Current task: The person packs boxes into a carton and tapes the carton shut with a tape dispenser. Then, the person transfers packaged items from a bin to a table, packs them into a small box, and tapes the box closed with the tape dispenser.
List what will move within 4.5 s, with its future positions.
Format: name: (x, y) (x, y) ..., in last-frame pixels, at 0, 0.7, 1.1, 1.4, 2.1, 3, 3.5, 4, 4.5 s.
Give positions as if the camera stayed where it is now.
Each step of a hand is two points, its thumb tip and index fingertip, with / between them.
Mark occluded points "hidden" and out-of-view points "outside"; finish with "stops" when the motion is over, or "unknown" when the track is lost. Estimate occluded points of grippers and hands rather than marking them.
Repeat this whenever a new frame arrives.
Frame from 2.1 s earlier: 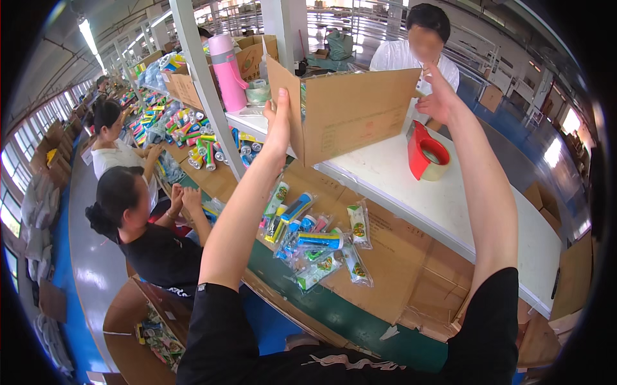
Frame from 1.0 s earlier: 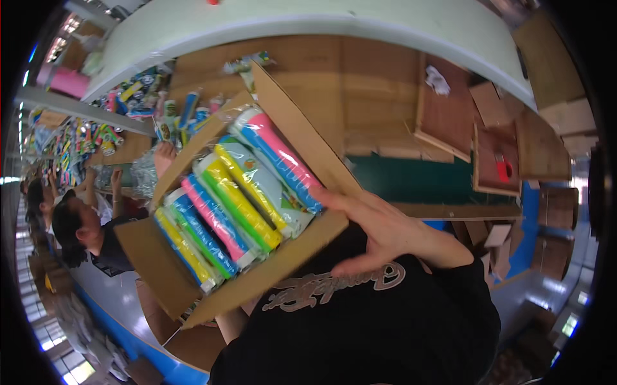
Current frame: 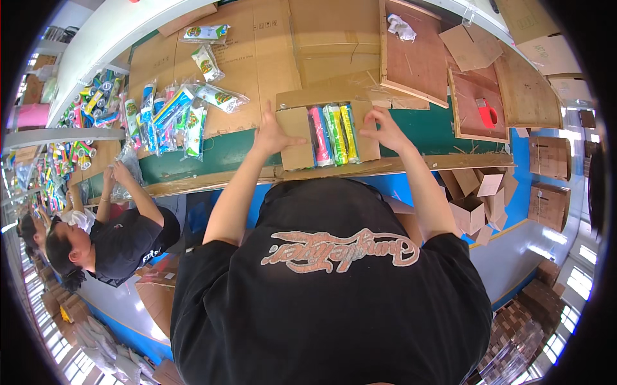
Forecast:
small cardboard box of colorful packets: (328, 133) (331, 136) (329, 137) (328, 136) (331, 140) (321, 144) (324, 146) (319, 152) (316, 150)
left hand: (304, 138)/(267, 102) (310, 124)/(305, 101) (334, 127)/(325, 99) (334, 128)/(326, 101) (344, 137)/(337, 107) (328, 132)/(318, 108) (319, 139)/(302, 113) (320, 129)/(308, 115) (326, 124)/(319, 113)
right hand: (365, 131)/(369, 123) (362, 136)/(379, 128) (375, 160)/(380, 143) (353, 152)/(359, 138) (343, 108)/(348, 102) (344, 111)/(351, 102) (362, 109)/(355, 111) (321, 123)/(328, 120) (331, 127)/(332, 123)

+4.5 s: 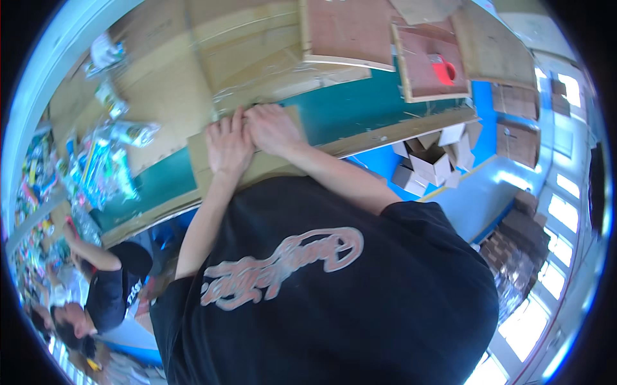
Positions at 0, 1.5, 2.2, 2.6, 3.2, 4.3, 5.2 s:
small cardboard box of colorful packets: (249, 149) (252, 146) (251, 145) (251, 145) (251, 145) (262, 146) (260, 139)
red tape dispenser: (443, 69) (262, 141) (247, 150) (240, 151) (245, 150) (321, 128) (353, 116)
left hand: (249, 126)/(240, 113) (220, 128)/(241, 119) (217, 152)/(220, 160) (167, 168)/(174, 175) (210, 162)/(217, 170) (256, 105)/(247, 121) (274, 113)/(262, 115)
right hand: (255, 128)/(256, 121) (270, 140)/(270, 137) (250, 145)/(262, 143) (239, 145)/(255, 144) (245, 148)/(265, 145) (318, 129)/(339, 124) (345, 117)/(354, 114)

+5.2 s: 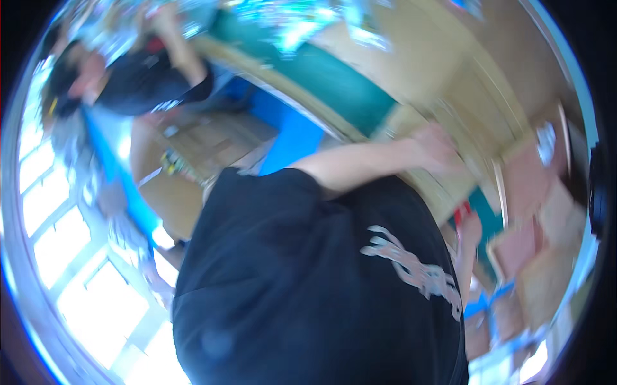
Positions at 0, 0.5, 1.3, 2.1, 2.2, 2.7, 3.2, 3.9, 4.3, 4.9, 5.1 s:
small cardboard box of colorful packets: (424, 162) (415, 155) (421, 161) (429, 173) (425, 167) (424, 163) (378, 247) (337, 254) (324, 238) (288, 257) (283, 257)
red tape dispenser: (463, 214) (459, 223) (476, 223) stops
left hand: (455, 166)/(441, 150) (449, 168)/(446, 150) (442, 151)/(440, 135) (436, 117)/(438, 95) (414, 115)/(412, 88) (416, 92)/(413, 98) (450, 242)/(444, 235) (370, 248)/(384, 235) (344, 248)/(363, 238) (308, 230)/(310, 221) (299, 220)/(300, 211)
right hand: (459, 208)/(463, 212) (470, 231)/(472, 231) (459, 165)/(472, 158) (449, 167)/(472, 164) (437, 162)/(463, 155) (476, 186)/(464, 167) (355, 263)/(361, 242) (313, 248)/(311, 272) (320, 202)/(337, 238) (281, 244)/(290, 262) (279, 246)/(286, 262)

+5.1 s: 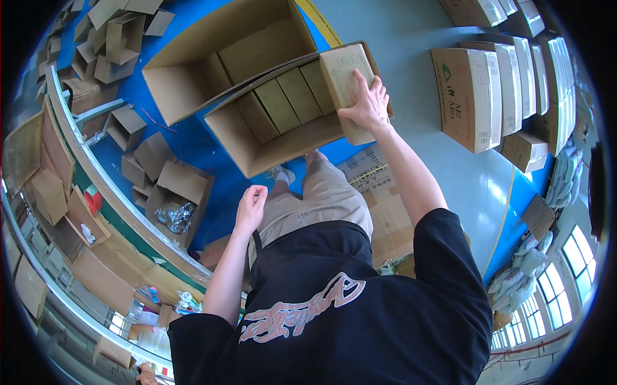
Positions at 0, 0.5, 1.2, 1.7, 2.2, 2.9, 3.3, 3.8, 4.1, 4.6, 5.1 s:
small cardboard box of colorful packets: (353, 91) (359, 88) (353, 85) (349, 79) (348, 80) (344, 82) (328, 106) hidden hidden hidden hidden
green and white packet: hidden hidden hidden hidden hidden hidden (206, 322) (212, 311) (208, 305) (199, 293) (199, 293)
left hand: (267, 190)/(266, 191) (266, 207)/(266, 208) (267, 218)/(269, 220) (263, 220)/(266, 222) (268, 219)/(272, 221) (256, 222)/(259, 223) (225, 234)/(225, 231) (220, 292)/(227, 303) (213, 288)/(217, 290) (331, 222)/(331, 222) (391, 260)/(398, 250)
right hand: (347, 117)/(358, 71) (351, 111)/(361, 74) (352, 110)/(359, 74) (344, 100)/(352, 70) (342, 95)/(346, 74) (334, 98)/(336, 91) (312, 120)/(312, 120) (181, 177)/(183, 175) (172, 204)/(175, 201) (235, 276)/(239, 280) (366, 305)/(368, 308)

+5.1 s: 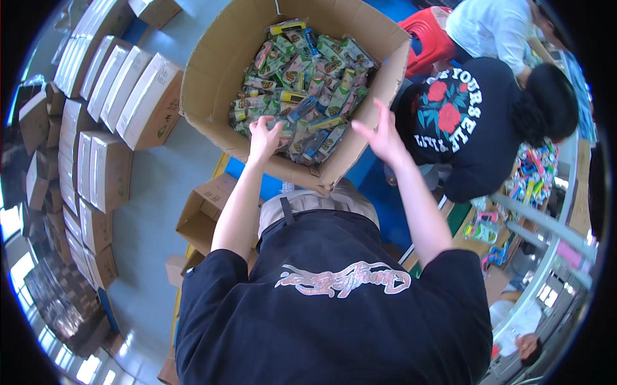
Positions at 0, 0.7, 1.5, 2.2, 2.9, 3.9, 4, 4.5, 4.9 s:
green and white packet: (428, 284) (428, 284) (428, 284) (428, 284) (428, 284) (434, 277) (442, 266) hidden hidden
bunch of packaged items: hidden (337, 103) (338, 101) (303, 89) (440, 225) (446, 294) stops
left hand: (282, 128)/(271, 122) (321, 90)/(305, 85) (342, 104)/(326, 81) (306, 104)/(299, 76) (421, 248)/(458, 232) (415, 252)/(413, 247) (413, 245)/(412, 241) (292, 143)/(288, 136) (269, 120)/(260, 114)
right hand: (354, 124)/(377, 99) (367, 91)/(364, 100) (349, 87)/(343, 92) (321, 86)/(305, 86) (441, 240)/(440, 220) (428, 279)/(422, 274) (438, 274)/(434, 265) (422, 243)/(433, 242) (324, 124)/(339, 135)

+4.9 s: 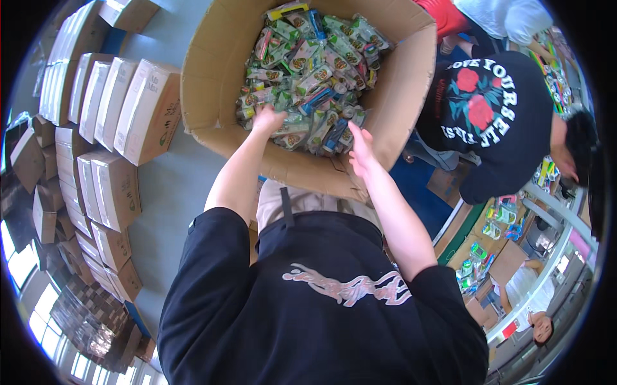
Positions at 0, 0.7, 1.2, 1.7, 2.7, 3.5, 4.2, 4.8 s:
bunch of packaged items: hidden (305, 129) (303, 125) (305, 130) (362, 169) (460, 268) (451, 267) (453, 272)
left hand: (283, 117)/(272, 109) (282, 135)/(287, 116) (303, 120)/(279, 106) (310, 130)/(289, 115) (354, 171)/(345, 135) (459, 272)/(469, 251) (451, 258)/(456, 247) (456, 262)/(457, 260)
right hand: (351, 126)/(364, 133) (344, 126)/(341, 136) (331, 122)/(324, 127) (323, 126)/(311, 131) (375, 153)/(358, 135) (465, 275)/(461, 267) (444, 269)/(436, 278) (439, 360)/(438, 361)

